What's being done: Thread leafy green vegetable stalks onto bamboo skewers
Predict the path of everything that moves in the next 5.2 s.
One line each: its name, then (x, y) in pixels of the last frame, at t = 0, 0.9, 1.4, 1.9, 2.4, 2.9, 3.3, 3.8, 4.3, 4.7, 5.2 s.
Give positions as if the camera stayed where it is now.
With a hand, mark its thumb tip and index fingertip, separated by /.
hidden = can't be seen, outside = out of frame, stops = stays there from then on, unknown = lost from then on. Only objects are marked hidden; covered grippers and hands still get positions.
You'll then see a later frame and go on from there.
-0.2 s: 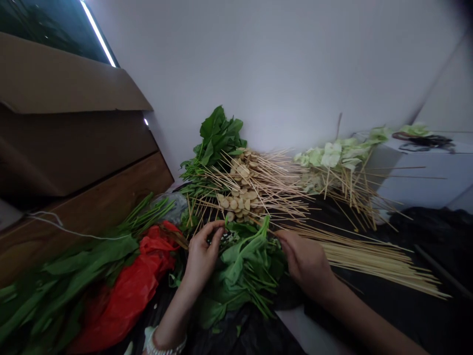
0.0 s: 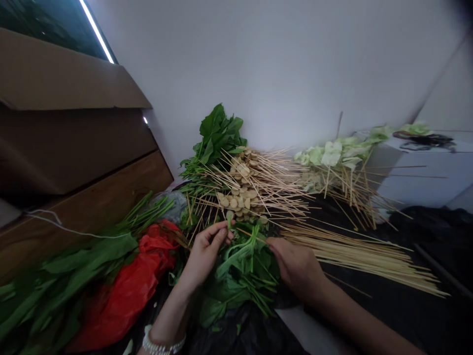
bamboo skewer: (262, 241) (259, 243) (259, 247) (258, 251) (273, 230) (295, 212) (288, 217) (263, 244) (260, 246) stops
bunch of leafy green stalks: (243, 255) (242, 258) (242, 260) (241, 264) (252, 239) (272, 223) (263, 234) (244, 262) (240, 263) stops
leafy green stalk: (228, 228) (233, 232) (236, 238) (242, 246) hidden hidden hidden hidden hidden hidden hidden
leafy green stalk: hidden hidden hidden hidden hidden hidden (226, 232) (227, 235) (231, 235) (233, 237) (236, 241)
left hand: (229, 230)/(234, 223) (235, 232)/(238, 230) (238, 236)/(239, 237) (243, 241)/(244, 245) (246, 248)/(244, 235) (245, 272)/(244, 262) (229, 239)/(235, 236) (230, 238)/(230, 230) (232, 237)/(238, 233) (235, 237)/(238, 241) (240, 241)/(242, 241)
right hand: (274, 249)/(265, 248) (272, 252)/(262, 249) (271, 254)/(262, 254) (268, 256)/(259, 258) (284, 239)/(276, 237) (303, 223)/(296, 220) (298, 228)/(290, 226) (275, 251)/(266, 251) (271, 252)/(262, 253) (272, 253)/(262, 252) (270, 256)/(261, 255)

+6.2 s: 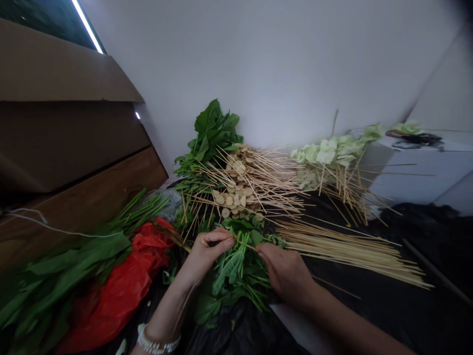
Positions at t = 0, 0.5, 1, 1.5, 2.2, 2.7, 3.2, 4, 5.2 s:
bamboo skewer: (253, 248) (284, 212) (281, 220) (254, 245) (255, 245) (253, 249) (248, 249) (248, 255) (251, 249)
bunch of leafy green stalks: (234, 263) (269, 199) (257, 234) (233, 261) (234, 260) (232, 264) (226, 266) (228, 268) (231, 264)
leafy green stalk: hidden hidden hidden (221, 232) (230, 237) (232, 242) hidden hidden hidden
left hand: (238, 241)/(238, 246) (241, 255)/(237, 255) (241, 275)/(243, 274) (223, 230)/(223, 224) (230, 237)/(228, 231) (234, 243)/(231, 239) (241, 249)/(241, 244) (243, 253)/(243, 249) (234, 242)/(233, 242)
right hand: (264, 254)/(255, 258) (295, 222)/(288, 219) (291, 230)/(281, 227) (267, 252)/(258, 253) (265, 252)/(258, 254) (263, 255)/(255, 257) (259, 257)/(251, 258) (258, 259)/(254, 270) (259, 254)/(256, 266)

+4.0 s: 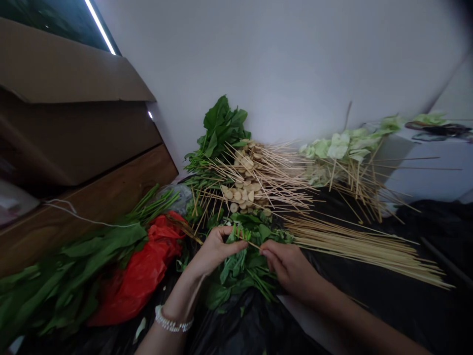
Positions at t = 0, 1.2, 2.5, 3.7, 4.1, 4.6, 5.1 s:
bamboo skewer: (256, 247) (259, 241) (239, 232) (216, 79) (221, 136) hidden hidden
bunch of leafy green stalks: (236, 256) (240, 253) (241, 202) (194, 11) (212, 112) (216, 124) (216, 124)
left hand: (251, 244)/(251, 241) (242, 233)/(241, 234) (233, 223)/(243, 226) (222, 222)/(236, 219) (223, 223)/(236, 220) (223, 223)/(235, 219) (235, 225)/(243, 221)
right hand: (265, 251)/(262, 261) (266, 246)/(263, 257) (251, 244)/(239, 238) (245, 123)/(239, 109) (233, 145)/(227, 138) (237, 152)/(236, 154) (282, 175)/(278, 178)

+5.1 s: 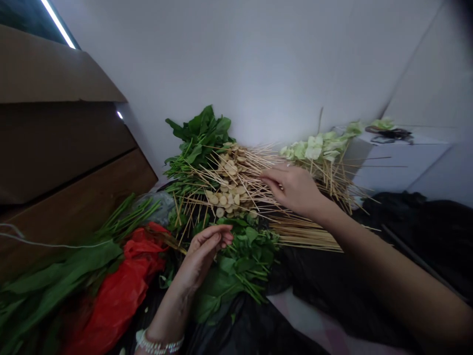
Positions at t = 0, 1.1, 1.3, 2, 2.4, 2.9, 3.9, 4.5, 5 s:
bamboo skewer: hidden hidden (285, 227) (260, 240) (260, 239) (262, 235) (260, 235) (262, 239) (276, 224)
left hand: (222, 234)/(229, 228) (228, 235)/(233, 229) (233, 242)/(237, 243) (243, 254)/(246, 249) (221, 240)/(228, 221) (256, 274)/(260, 272) (218, 228)/(218, 223) (243, 246)/(245, 240) (209, 226)/(209, 219)
right hand: (265, 180)/(262, 182) (299, 235)/(301, 241) (292, 230)/(292, 236) (271, 244)/(265, 244) (271, 243)/(266, 243) (272, 241)/(267, 238) (275, 242)/(263, 233) (269, 247)/(262, 232) (282, 235)/(277, 236)

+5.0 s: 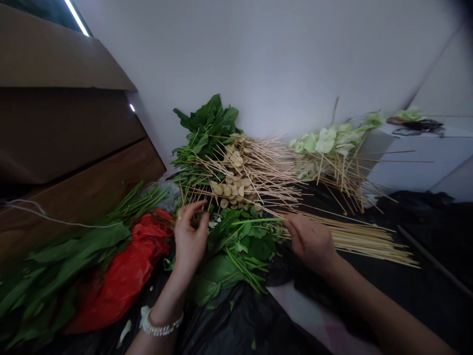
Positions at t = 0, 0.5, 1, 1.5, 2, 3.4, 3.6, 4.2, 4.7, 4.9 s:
bamboo skewer: (279, 216) (261, 236) (256, 232) (257, 231) (257, 233) (267, 224) (266, 225) (262, 228) (257, 232) (257, 232)
leafy green stalk: hidden (236, 240) (234, 233) (236, 232) (237, 234) (259, 239) (257, 239) (251, 240) (246, 237) (246, 236)
leafy green stalk: hidden hidden hidden hidden hidden hidden (236, 262) (225, 220) (231, 223) (232, 223)
left hand: (212, 214)/(212, 208) (254, 243)/(260, 238) (239, 228)/(237, 222) (241, 229)/(241, 224) (242, 230)/(244, 228) (229, 254)/(235, 260) (230, 255)/(237, 258) (229, 225)/(226, 218) (234, 228)/(232, 221) (235, 229)/(233, 222)
right hand: (285, 227)/(280, 228) (270, 240)/(265, 238) (274, 241)/(261, 230) (274, 241)/(260, 229) (273, 242)/(260, 232) (278, 233)/(268, 230) (278, 234)/(268, 230) (275, 237)/(264, 232) stops

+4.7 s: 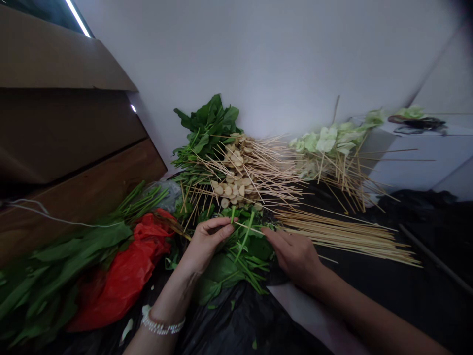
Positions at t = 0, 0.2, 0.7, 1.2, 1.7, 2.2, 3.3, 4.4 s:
bamboo skewer: (257, 231) (258, 231) (259, 229) (260, 228) (259, 229) (258, 230) (256, 237) (269, 221)
leafy green stalk: (246, 236) (247, 236) (248, 233) (249, 231) (248, 232) (248, 233) (246, 239) (254, 226)
leafy green stalk: (231, 222) (232, 222) (225, 216) (228, 219) (231, 223) (234, 224) (241, 234) (249, 228)
left hand: (234, 227)/(232, 221) (235, 228)/(233, 221) (229, 221)/(227, 212) (236, 233)/(238, 233) (232, 222)/(232, 217) (235, 223)/(237, 220) (245, 233)/(244, 233) (236, 233)/(231, 227)
right hand: (274, 239)/(262, 231) (273, 239)/(262, 231) (274, 239)/(262, 230) (274, 237)/(264, 229) (274, 237)/(263, 231) (274, 238)/(262, 231) (273, 245)/(259, 237) (281, 231)/(270, 227)

